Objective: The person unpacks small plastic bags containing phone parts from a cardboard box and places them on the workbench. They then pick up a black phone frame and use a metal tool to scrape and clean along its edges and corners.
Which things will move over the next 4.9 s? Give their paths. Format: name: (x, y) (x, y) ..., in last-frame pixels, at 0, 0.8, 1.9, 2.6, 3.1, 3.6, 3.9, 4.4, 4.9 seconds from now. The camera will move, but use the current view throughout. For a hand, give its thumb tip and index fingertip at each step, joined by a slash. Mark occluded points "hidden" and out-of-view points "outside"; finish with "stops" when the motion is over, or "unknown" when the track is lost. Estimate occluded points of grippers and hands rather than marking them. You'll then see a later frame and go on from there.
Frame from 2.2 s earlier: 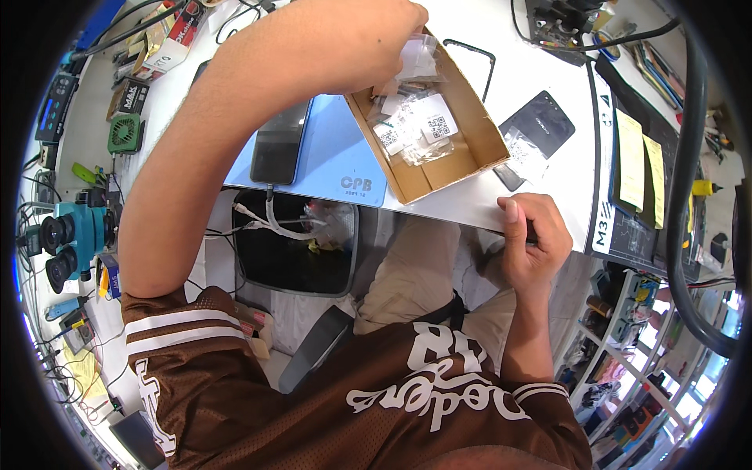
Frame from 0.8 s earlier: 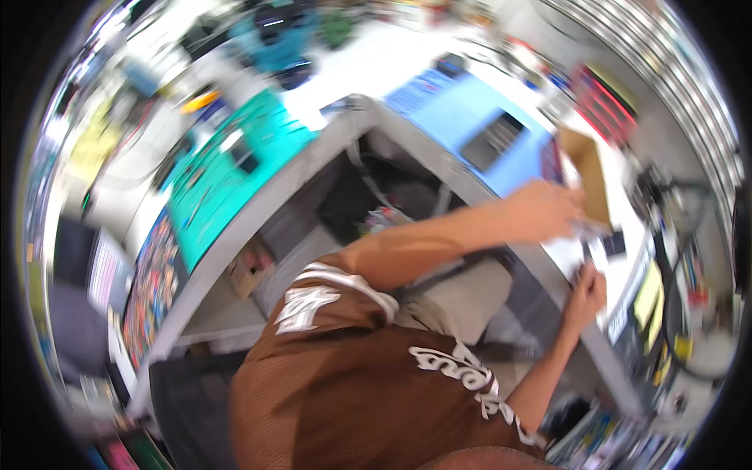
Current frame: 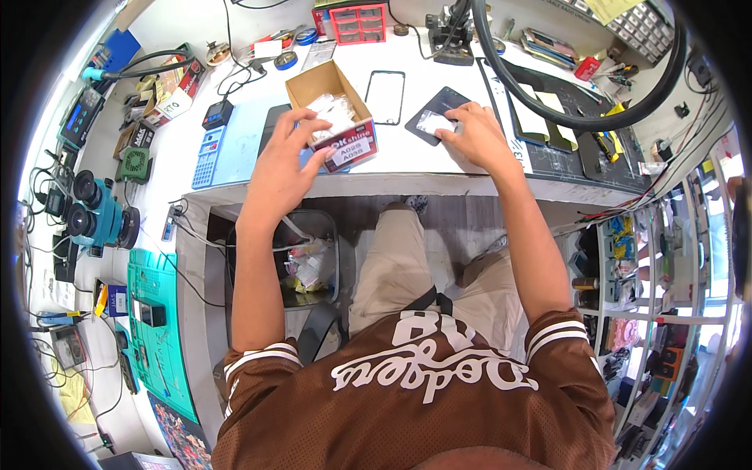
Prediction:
small plastic bag with white label: (435, 123) (468, 193) (532, 228) (553, 245) (551, 263) (536, 258) (533, 239) (496, 220) (482, 207)
left hand: (330, 148)/(322, 127) (448, 189)/(455, 194) (521, 209)/(511, 207) (546, 225)/(533, 219) (547, 237)/(542, 234) (517, 246)/(513, 244) (510, 239)/(504, 240) (496, 250)/(488, 244) (478, 224)/(472, 220)
right hand: (442, 133)/(454, 116) (491, 217)/(498, 198) (545, 247)/(529, 237) (558, 269)/(546, 259) (553, 262)/(545, 253) (530, 258)/(529, 250) (533, 255)/(558, 243) (507, 248)/(499, 242) (487, 221)/(483, 220)

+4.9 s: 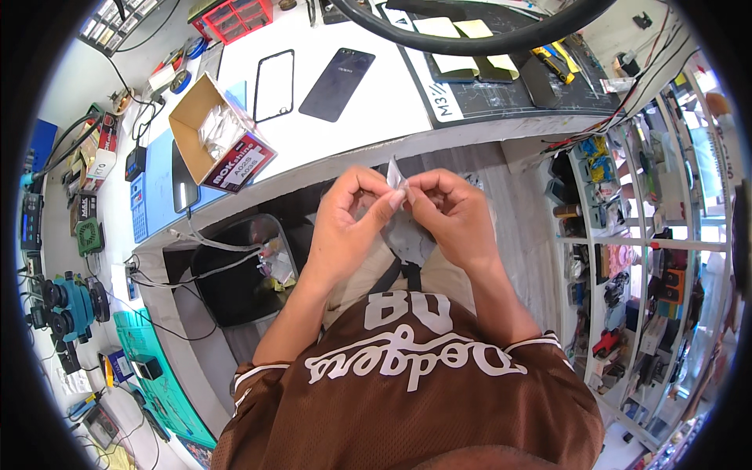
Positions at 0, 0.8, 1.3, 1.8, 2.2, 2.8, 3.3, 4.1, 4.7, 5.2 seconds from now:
small plastic bag with white label: (396, 182) (412, 172) (418, 189) (425, 187) (426, 187) (436, 191) (436, 201) (435, 183) (355, 72) (372, 74)
left hand: (399, 201)/(390, 198) (384, 182)/(375, 170) (388, 195)/(382, 182) (397, 204)/(395, 194) (397, 196)/(400, 191) (407, 197)/(417, 185) (413, 208)/(426, 199) (413, 183)/(420, 187) (351, 86)/(356, 82) (365, 83)/(356, 82)
right hand: (410, 193)/(407, 192) (419, 170)/(409, 163) (402, 185)/(398, 180) (409, 181)/(404, 179) (425, 171)/(407, 176) (461, 164)/(409, 168) (453, 175)/(409, 175) (458, 168)/(424, 145) (384, 38)/(344, 36) (396, 56)/(369, 48)

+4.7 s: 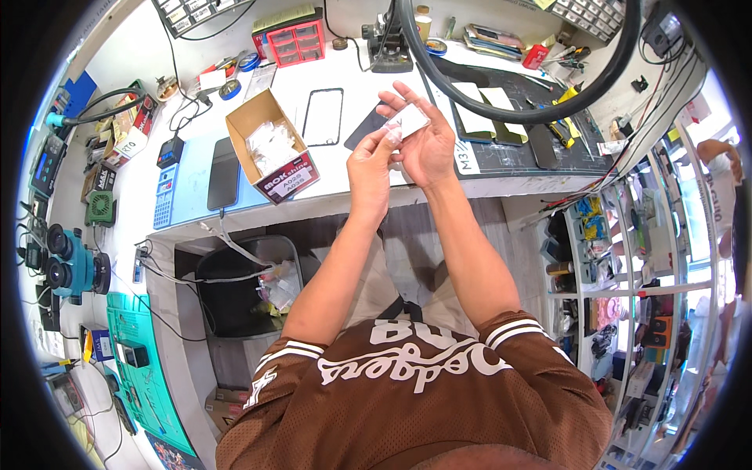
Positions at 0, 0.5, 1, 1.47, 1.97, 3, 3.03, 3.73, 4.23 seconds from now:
small plastic bag with white label: (407, 121) (415, 125) (421, 139) (417, 135) (417, 138) (437, 149) stops
left hand: (394, 132)/(397, 129) (404, 132)/(396, 129) (401, 139)/(397, 130) (396, 132)/(392, 133) (376, 117)/(381, 118) (419, 125)/(418, 122) (418, 128)/(417, 124) (367, 116)/(361, 102) (397, 121)/(394, 107)
right hand: (430, 97)/(396, 87) (433, 113)/(410, 102) (425, 130)/(413, 129) (426, 128)/(414, 126) (424, 124)/(430, 118) (450, 127)/(445, 130) (456, 130)/(450, 132) (473, 231)/(478, 232) (491, 227)/(495, 223)

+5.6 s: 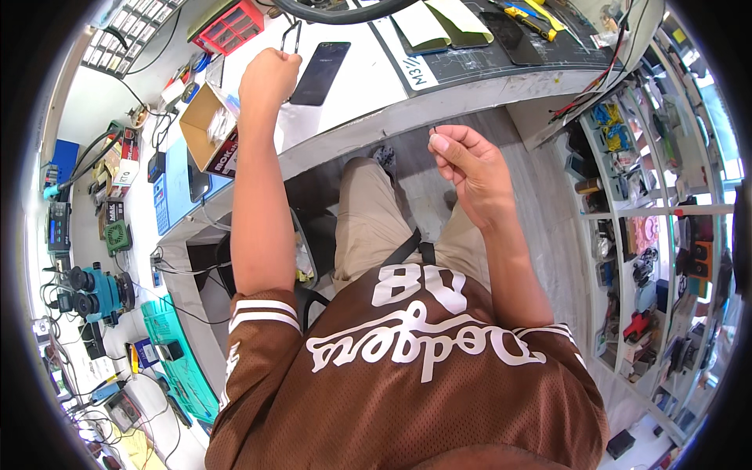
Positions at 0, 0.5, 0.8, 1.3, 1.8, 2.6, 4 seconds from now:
black phone frame: (290, 45) (342, 153) (343, 165) (361, 133) (364, 168) (325, 181) (301, 166)
tiny dark phone side button: (432, 129) hidden hidden hidden hidden (350, 189) (307, 212)
left hand: (293, 59)/(285, 68) (306, 170)/(326, 172) (305, 182)/(329, 184) (314, 145)/(336, 117) (313, 155)/(345, 117) (244, 156)/(336, 93) (199, 224)/(278, 83)
right hand: (437, 139)/(433, 135) (396, 130)/(383, 124) (391, 149)/(379, 140) (393, 186)/(387, 174) (388, 215)/(378, 203) (358, 195)/(358, 189) (339, 222)/(320, 206)

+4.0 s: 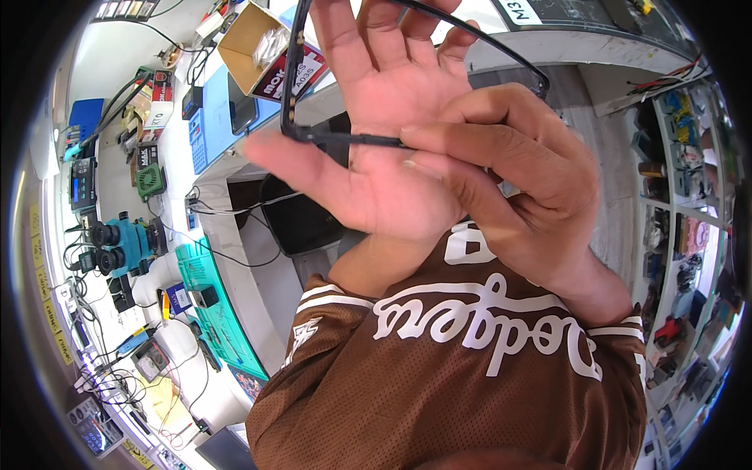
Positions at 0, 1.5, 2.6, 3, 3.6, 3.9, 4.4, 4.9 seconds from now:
black phone frame: (405, 76) (415, 81) (399, 88) (452, 146) (497, 210) (470, 231) (418, 92) (405, 86)
tiny dark phone side button: (403, 145) (410, 141) (443, 127) hidden hidden hidden hidden hidden
left hand: (238, 159)/outside (241, 124)/outside (262, 69)/outside (392, 39)/(497, 37) (446, 39)/(584, 119) (467, 36)/(620, 171) (432, 34)/outside (414, 19)/outside
right hand: (444, 162)/(426, 137) (453, 153)/(440, 135) (475, 146)/(458, 101) (602, 93)/(568, 85) (574, 97)/(530, 62) (592, 145)/(570, 116) (633, 141)/(626, 98) (640, 110)/(634, 79)

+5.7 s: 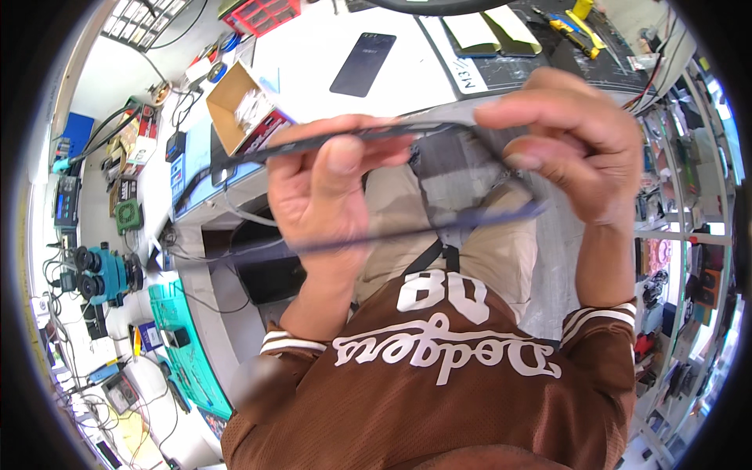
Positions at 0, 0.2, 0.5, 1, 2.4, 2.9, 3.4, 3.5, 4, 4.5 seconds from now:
small plastic bag with white label: hidden hidden (364, 57) (388, 44) stops
black phone frame: (347, 194) (307, 200) (300, 205) (314, 155) (310, 136) (372, 131) (443, 130) (459, 147) (420, 158) (474, 160)
metal tweezers: hidden hidden hidden hidden hidden (654, 17) (601, 210) (573, 224) (562, 198) (585, 239)
left hand: (337, 150)/(339, 116) (296, 163)/(298, 142) (285, 166)/(296, 154) (310, 123)/(320, 119) (320, 100)/(316, 96) (338, 73)/(344, 73) (455, 96)/(460, 98) (480, 111)/(479, 117) (438, 132)/(455, 114) (495, 140)/(514, 125)
right hand: (513, 157)/(493, 115) (463, 109)/(453, 102) (356, 89)/(363, 86) (503, 37)/(501, 40) outside unknown

